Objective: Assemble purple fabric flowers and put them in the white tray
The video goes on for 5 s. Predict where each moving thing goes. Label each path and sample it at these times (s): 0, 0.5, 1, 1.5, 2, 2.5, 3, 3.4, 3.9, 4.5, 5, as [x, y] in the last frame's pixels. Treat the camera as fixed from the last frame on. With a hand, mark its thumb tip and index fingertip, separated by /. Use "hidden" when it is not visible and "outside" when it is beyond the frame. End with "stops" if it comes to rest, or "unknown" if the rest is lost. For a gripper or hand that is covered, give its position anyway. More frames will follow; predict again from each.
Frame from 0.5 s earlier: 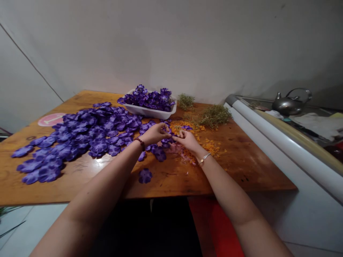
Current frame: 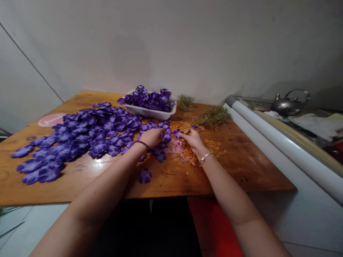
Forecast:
purple fabric flower: [177, 133] [177, 135] [179, 134] [184, 131] [184, 131] [183, 131] [180, 132] [178, 132] [175, 133] stops
left hand: [161, 140]/[164, 136] [172, 130]/[169, 129] [173, 136]/[173, 135] [186, 154]/[184, 154] [186, 153]/[185, 153] [182, 138]/[181, 139] [180, 133]/[177, 131] [176, 134]/[177, 133] [175, 134]/[168, 129] [182, 140]/[174, 126] [174, 131]/[172, 125]
right hand: [176, 132]/[187, 134] [178, 133]/[185, 135] [177, 131]/[186, 133] [184, 128]/[193, 131] [183, 128]/[192, 131] [182, 128]/[191, 132] [178, 130]/[189, 133] [177, 130]/[188, 133] [174, 132]/[186, 134] [178, 130]/[187, 132] [175, 131]/[185, 131]

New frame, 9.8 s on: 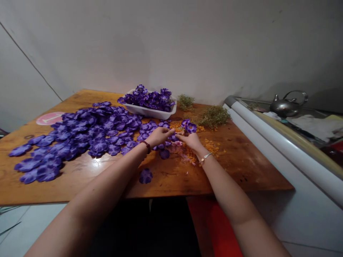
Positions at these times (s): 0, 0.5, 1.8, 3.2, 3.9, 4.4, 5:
purple fabric flower sprig: [189, 126] [189, 127] [197, 125] [196, 125] [194, 125] [193, 125] [191, 126]
purple fabric flower: [174, 136] [175, 135] [182, 130] [182, 129] [180, 130] stops
left hand: [178, 132]/[173, 137] [176, 135]/[172, 140] [178, 143]/[179, 142] [181, 134]/[180, 132] [175, 132]/[177, 131] [177, 132]/[177, 133] [177, 134]/[177, 134]
right hand: [174, 136]/[182, 136] [174, 134]/[185, 136] [182, 130]/[190, 133] [182, 130]/[189, 133] [180, 130]/[189, 134] [179, 130]/[187, 134] [178, 131]/[186, 135]

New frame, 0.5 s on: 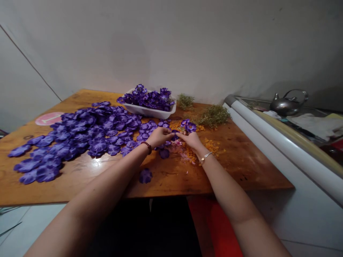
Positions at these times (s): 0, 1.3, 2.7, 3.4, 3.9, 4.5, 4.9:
purple fabric flower sprig: [188, 126] [197, 125] [195, 125] [194, 124] stops
purple fabric flower: [175, 134] [182, 129] [182, 129] [180, 129] stops
left hand: [176, 134]/[171, 139] [178, 143]/[179, 141] [180, 134]/[180, 132] [175, 131]/[177, 130] [176, 132]/[176, 132] [177, 133]/[176, 134] [179, 130]/[176, 131]
right hand: [174, 133]/[184, 136] [181, 129]/[189, 132] [181, 129]/[189, 133] [179, 129]/[189, 133] stops

